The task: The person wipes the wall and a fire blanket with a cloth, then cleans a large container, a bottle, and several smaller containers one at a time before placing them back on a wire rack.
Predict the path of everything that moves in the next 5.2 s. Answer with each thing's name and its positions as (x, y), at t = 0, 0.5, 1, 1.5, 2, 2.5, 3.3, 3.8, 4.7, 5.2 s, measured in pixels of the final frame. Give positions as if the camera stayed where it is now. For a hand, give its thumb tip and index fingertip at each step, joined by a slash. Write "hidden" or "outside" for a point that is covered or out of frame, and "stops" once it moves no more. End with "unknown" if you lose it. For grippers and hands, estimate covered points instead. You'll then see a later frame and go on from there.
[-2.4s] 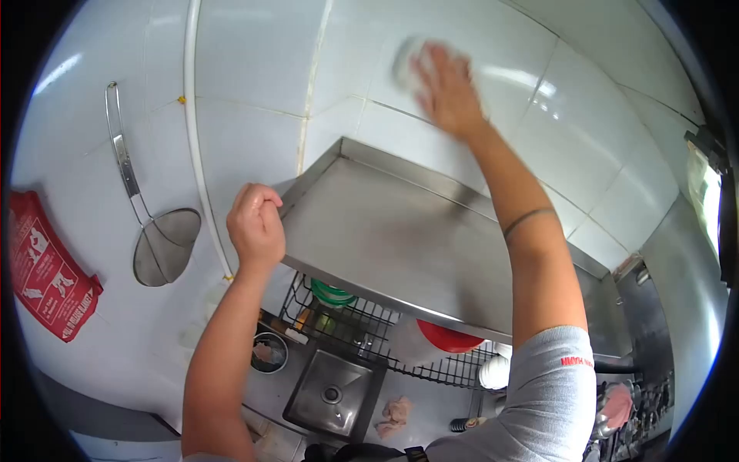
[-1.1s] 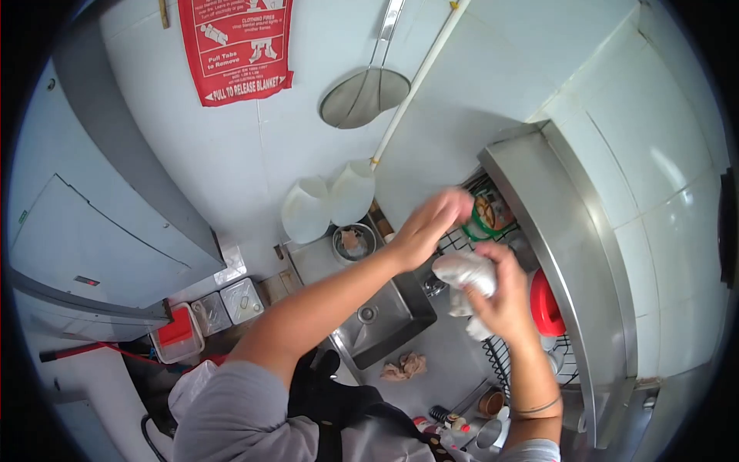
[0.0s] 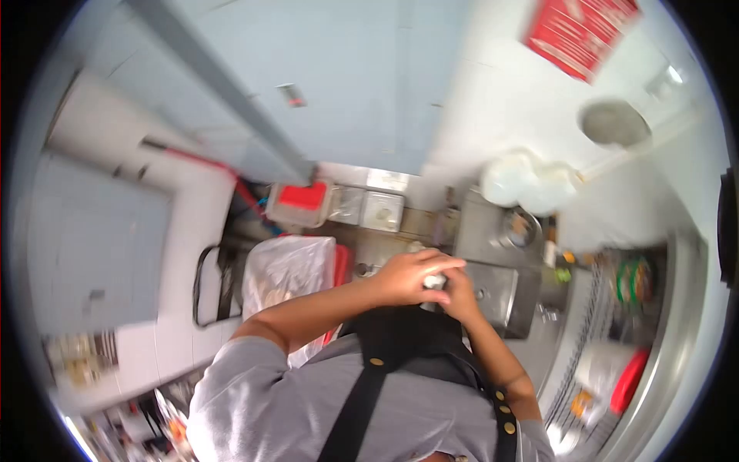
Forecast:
white cleaning cloth: (434, 281) (409, 289) (395, 263) (396, 293) (402, 218) (402, 252) (419, 247) (416, 260) (580, 195) hidden
left hand: (446, 295)/(460, 263) (399, 307)/(399, 267) (385, 274)/(377, 258) (383, 271)/(396, 261) (403, 237)/(394, 223) (428, 258)/(417, 253) (413, 242)/(414, 237) (409, 256)/(415, 248) (486, 171)/(499, 148) (375, 221)/(376, 197)
right hand: (426, 295)/(431, 265) (419, 296)/(422, 278) (413, 278)/(419, 238) (395, 275)/(388, 269) (415, 227)/(406, 205) (418, 227)/(417, 218) (410, 262)/(415, 258) (410, 273)/(413, 250) (600, 195)/(591, 187) unknown

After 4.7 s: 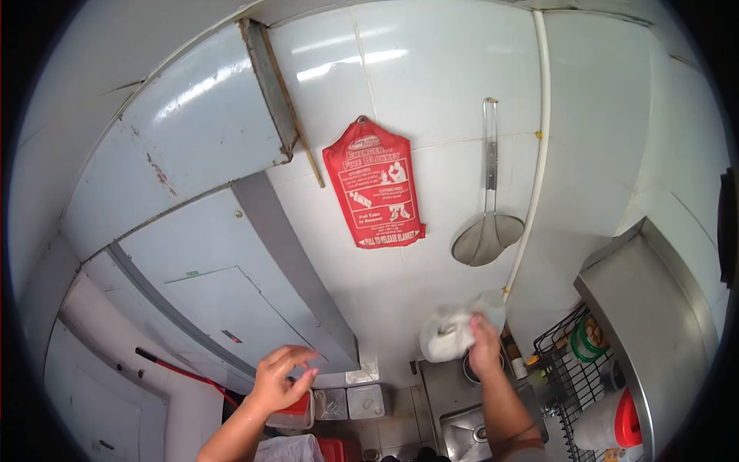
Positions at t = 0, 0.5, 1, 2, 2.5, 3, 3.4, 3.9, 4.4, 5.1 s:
white cleaning cloth: (451, 335) (356, 29) (483, 34) (429, 92) (421, 78) (403, 82) (366, 52) (407, 75) (381, 325) (351, 327)
metal mesh strainer: (488, 208) (488, 208) (488, 208) (488, 208) (488, 208) (488, 208) (488, 208) (488, 208) (488, 208) (499, 219)
left hand: (317, 372)/(315, 357) (309, 414)/(306, 397) (279, 439)/(277, 433) (268, 461)/(266, 456) outside outside outside outside (374, 403)/(344, 370) (340, 334)/(343, 315)
right hand: (469, 323)/(463, 320) (320, 73)/(313, 49) (434, 55)/(411, 23) (402, 70)/(394, 54) (358, 31)/(368, 19) (317, 89)/(313, 74) (377, 65)/(385, 54) (404, 89)/(419, 80) (377, 317)/(384, 306) (530, 163)/(525, 178)

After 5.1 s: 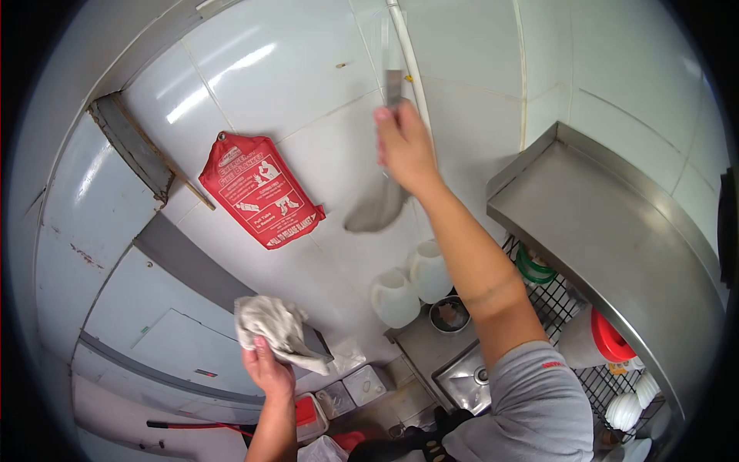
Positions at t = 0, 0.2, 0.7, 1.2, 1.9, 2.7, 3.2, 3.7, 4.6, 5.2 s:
white cleaning cloth: (273, 328) (195, 263) (301, 42) outside (358, 93) (407, 201) (508, 49) (457, 114) (384, 32) (404, 119)
metal mesh strainer: (386, 176) (497, 298) (561, 251) (542, 252) (537, 255) (545, 254) (539, 252) (544, 249) (531, 259) (536, 240)
left hand: (264, 338)/(263, 319) (214, 279)/(203, 260) (320, 62)/(326, 35) (385, 19)/outside (360, 115)/(356, 101) (401, 217)/(410, 201) (500, 77)/(491, 39) (490, 124)/(484, 112) (410, 42)/(403, 34) (416, 136)/(415, 126)
right hand: (378, 112)/(382, 129) (523, 239)/(514, 240) (555, 257)/(568, 261) (537, 253)/(553, 250) (535, 254)/(549, 256) (533, 248)/(548, 252) (528, 247)/(542, 250) (526, 247)/(541, 248) (524, 251)/(540, 253) (529, 243)/(545, 250)

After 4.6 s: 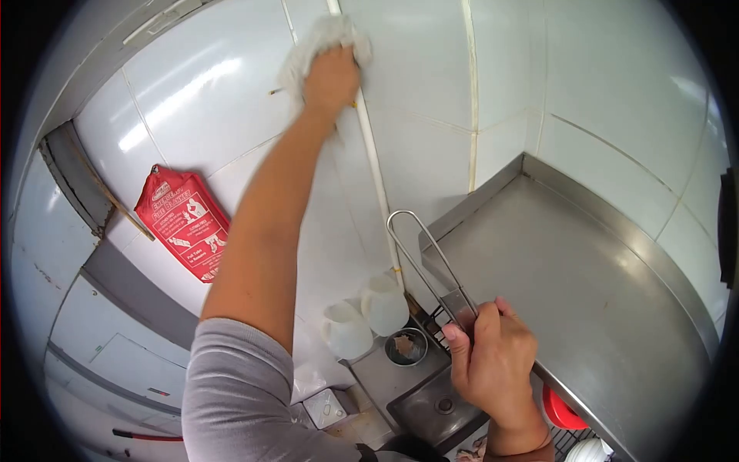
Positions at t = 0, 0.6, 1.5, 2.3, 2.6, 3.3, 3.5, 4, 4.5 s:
white cleaning cloth: (326, 52) (345, 150) (345, 250) (251, 196) (291, 277) outside outside (229, 448) (194, 378)
metal mesh strainer: (468, 323) (477, 299) (492, 300) (497, 287) (504, 285) (314, 227) (318, 210) (322, 204) (322, 204)
red fire blanket pouch: (185, 222) (185, 222) (185, 222) (185, 222) (185, 222) (185, 222) (185, 222) (182, 235) (374, 338)
left hand: (353, 62)/(347, 53) (357, 168)/(359, 156) (359, 231)/(359, 222) (266, 187)/(260, 172) (306, 272)/(302, 261) (269, 460)/(277, 455) outside (204, 457)/(206, 438) (198, 392)/(191, 358)
right hand: (447, 325)/(470, 326) (452, 319)/(475, 326) (449, 316)/(473, 321) (448, 309)/(470, 318) (454, 308)/(475, 319) (278, 157)/(297, 163) (280, 167)/(301, 160) (174, 250)/(186, 225) (365, 359)/(379, 312)

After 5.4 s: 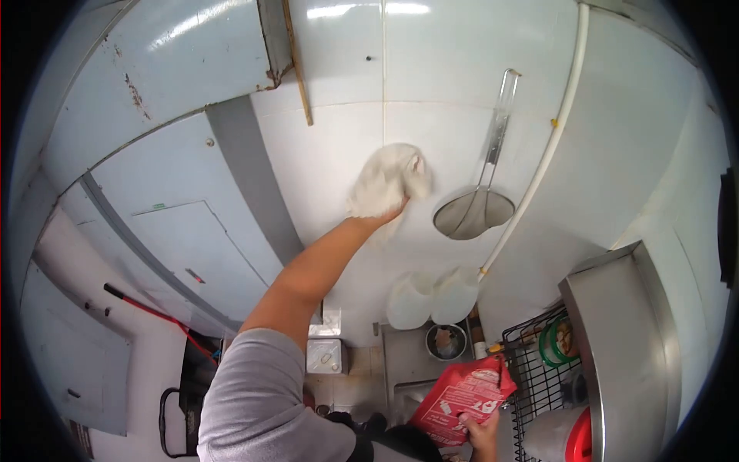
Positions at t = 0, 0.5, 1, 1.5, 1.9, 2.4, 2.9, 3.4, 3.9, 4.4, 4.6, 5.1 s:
white cleaning cloth: (388, 181) (370, 219) (334, 257) (390, 230) (377, 224) (374, 246) (427, 144) (417, 197) (364, 182) (402, 147) (413, 63) (442, 89)
red fire blanket pouch: (462, 398) (438, 403) (450, 413) (415, 406) (423, 412) (421, 415) (397, 398) (407, 408) (402, 400) (382, 378) (396, 393) (401, 393)
left hand: (411, 173)/(408, 155) (387, 204)/(382, 199) (349, 233)/(334, 210) (399, 235)/(409, 222) (390, 233)/(400, 221) (382, 253)/(394, 238) (444, 152)/(459, 128) (433, 193)/(451, 180) (377, 190)/(389, 159) (419, 140)/(425, 106) (437, 72)/(434, 33) (463, 98)/(473, 75)
right hand: (462, 416)/(478, 394) (439, 424)/(450, 404) (446, 432)/(460, 411) (416, 432)/(426, 409) (420, 434)/(432, 412) (420, 436)/(433, 413) (400, 421)/(411, 398) (408, 430)/(422, 406) (405, 420)/(415, 400) (386, 402)/(395, 378) (397, 415)/(410, 392) (404, 413)/(417, 390)

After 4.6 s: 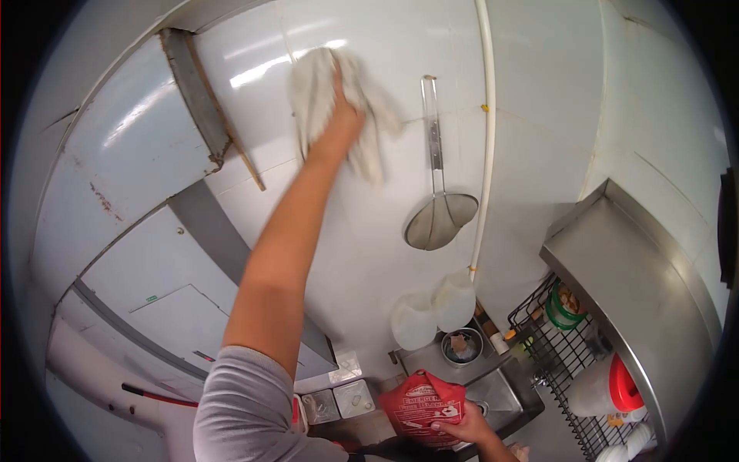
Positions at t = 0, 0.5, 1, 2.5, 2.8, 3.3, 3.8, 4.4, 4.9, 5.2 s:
white cleaning cloth: (335, 104) (368, 118) (367, 52) (351, 41) (384, 37) (387, 82) (347, 291) outside outside outside
red fire blanket pouch: (424, 408) (429, 406) (454, 409) (475, 400) (464, 388) (450, 395) (444, 303) (301, 198) stops
left hand: (358, 105)/(344, 69) (389, 119)/(393, 94) (384, 64)/(376, 42) (380, 32)/outside (412, 36)/(423, 14) (404, 90)/(415, 63) (380, 306)/(386, 293) outside outside outside
right hand: (432, 427)/(437, 402) (437, 423)/(443, 399) (460, 426)/(467, 401) (477, 415)/(484, 397) (468, 403)/(476, 383) (454, 411)/(463, 391) (443, 337)/(480, 298) (312, 192)/(322, 175) stops

